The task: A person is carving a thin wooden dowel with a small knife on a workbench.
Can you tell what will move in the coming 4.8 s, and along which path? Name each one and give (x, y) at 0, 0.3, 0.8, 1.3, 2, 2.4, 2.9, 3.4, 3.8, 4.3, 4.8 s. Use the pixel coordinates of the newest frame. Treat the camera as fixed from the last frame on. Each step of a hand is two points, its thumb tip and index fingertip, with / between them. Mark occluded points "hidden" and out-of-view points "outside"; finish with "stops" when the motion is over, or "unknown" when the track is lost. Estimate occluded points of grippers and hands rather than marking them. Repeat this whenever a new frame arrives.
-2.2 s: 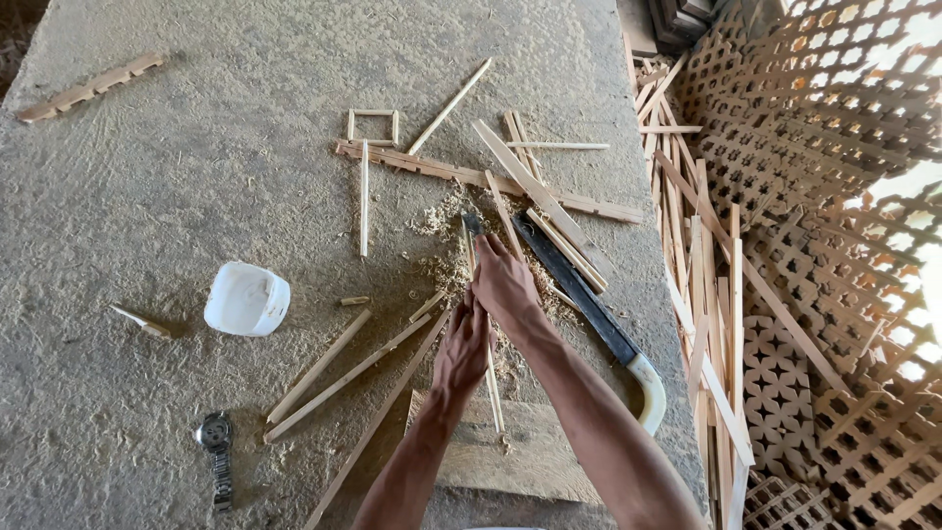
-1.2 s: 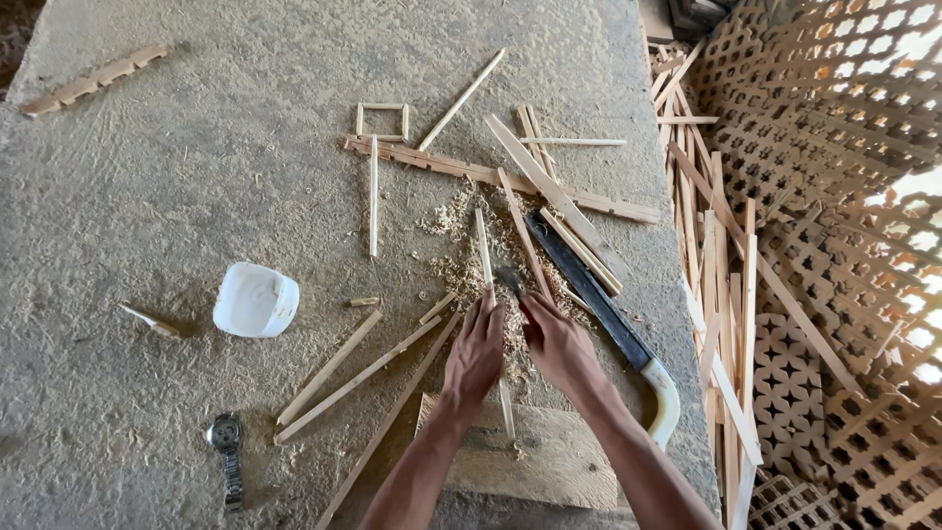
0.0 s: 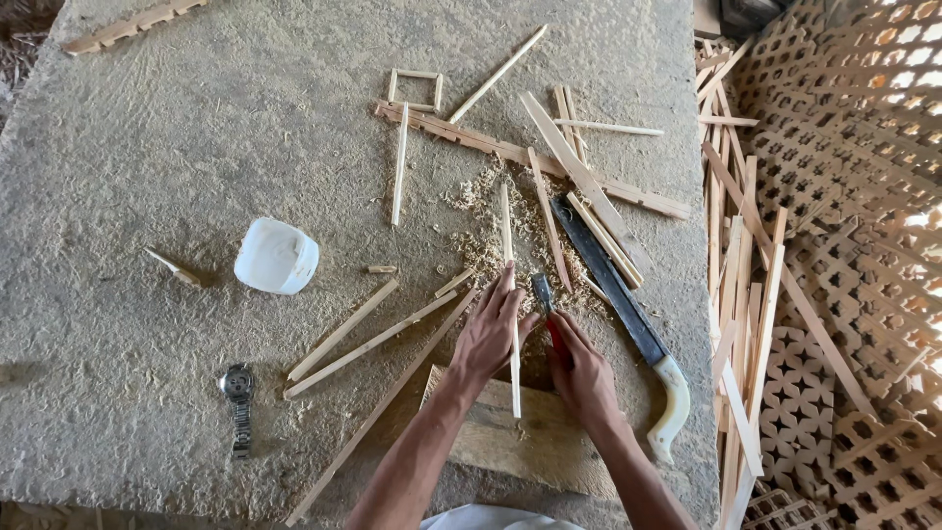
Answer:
red-handled carving knife: (553, 324) (554, 321) (535, 290) (528, 285) (521, 263) (525, 263) (525, 269) (523, 260) stops
left hand: (531, 307)/(523, 290) (532, 305)/(516, 270) (516, 303)/(508, 269) (514, 301)/(506, 268) (511, 303)/(507, 269) (511, 302)/(504, 265) (508, 307)/(503, 268) (505, 301)/(499, 264) (506, 301)/(501, 265) stops
right hand: (549, 352)/(551, 311) (551, 351)/(553, 309) (537, 322)/(536, 275) (528, 301)/(524, 270) (517, 272)/(517, 248) (522, 272)/(524, 249) (525, 278)/(524, 253) (521, 268)/(521, 244) (524, 270)/(524, 243) (519, 265)/(519, 241) (519, 264)/(519, 244)

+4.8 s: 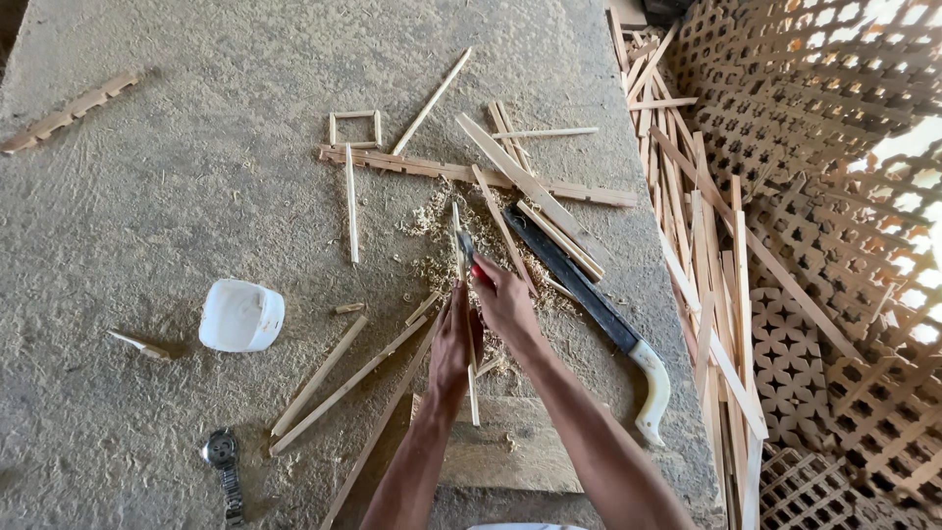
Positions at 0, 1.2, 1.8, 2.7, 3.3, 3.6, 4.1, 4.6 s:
thin pale wooden dowel: (465, 314) (464, 316) (469, 312) (467, 277) (428, 279) (445, 223) (442, 303) (451, 292)
red-handled carving knife: (478, 272) (476, 273) (484, 271) (490, 274) (490, 274) (490, 274) (492, 272) (489, 292)
left hand: (473, 319)/(465, 289) (473, 320)/(463, 289) (471, 321)/(462, 287) (437, 289)/(449, 255) (404, 277)/(412, 263) (424, 295)/(423, 299) (441, 321)/(455, 319) (449, 302)/(466, 308)
right hand: (477, 280)/(475, 261) (475, 277)/(472, 255) (483, 296)/(481, 262) (485, 338)/(487, 315) (536, 320)/(526, 294) (590, 279)/(591, 269) (502, 312)/(509, 273) (497, 309)/(495, 279)

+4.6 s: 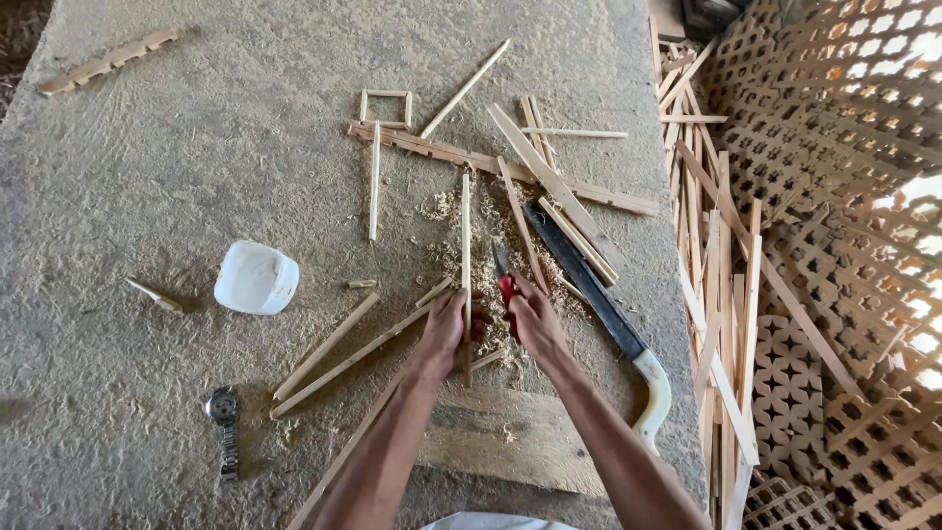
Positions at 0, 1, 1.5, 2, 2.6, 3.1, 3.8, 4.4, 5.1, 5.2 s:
red-handled carving knife: (505, 284) (494, 309) (495, 312) (490, 307) (483, 296) (488, 303) (488, 297) (484, 287) (487, 304) (487, 303)
left hand: (464, 289)/(479, 298) (471, 284)/(491, 300) (481, 286)/(493, 308) (476, 282)/(488, 308) (472, 268)/(486, 308) (475, 277)/(486, 301) (473, 272)/(486, 311) (483, 266)/(490, 312) (476, 278)/(487, 300) (477, 276)/(486, 303)
right hand: (511, 301)/(511, 272) (504, 341)/(493, 300) (508, 340)/(492, 298) (496, 333)/(486, 295) (486, 318)/(480, 282) (494, 323)/(482, 288) (509, 327)/(482, 281) (493, 315)/(481, 269) (494, 317)/(482, 289) (495, 317)/(483, 290)

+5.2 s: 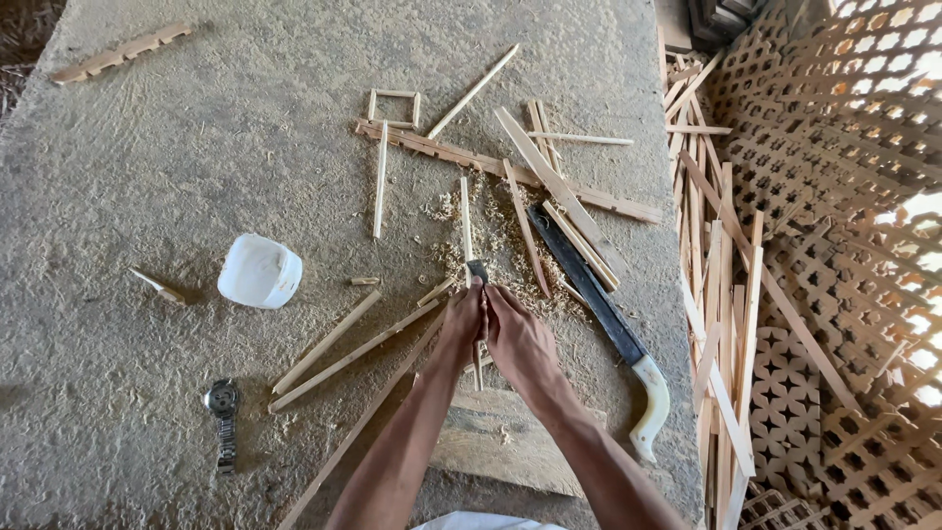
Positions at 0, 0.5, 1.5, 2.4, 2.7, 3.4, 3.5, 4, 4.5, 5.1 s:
right hand: (497, 318)/(487, 290) (504, 323)/(483, 283) (495, 324)/(482, 291) (500, 336)/(488, 299) (505, 335)/(486, 294) (493, 324)/(483, 290) (493, 324)/(484, 288) (500, 318)/(485, 280) (497, 315)/(485, 276) (504, 322)/(491, 289)

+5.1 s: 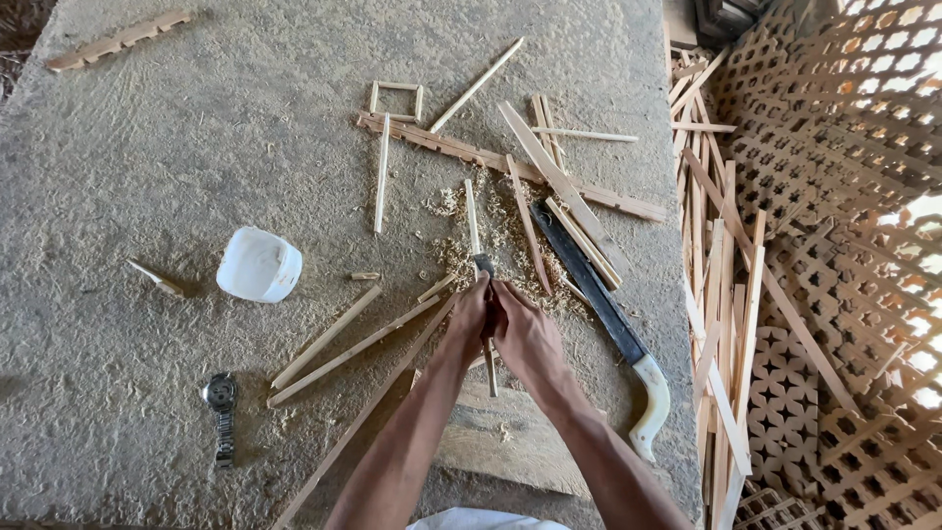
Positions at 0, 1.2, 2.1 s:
red-handled carving knife: (496, 299) (488, 277) (498, 300)
right hand: (506, 320)/(494, 286) (494, 304)/(484, 263) (508, 317)/(497, 288)

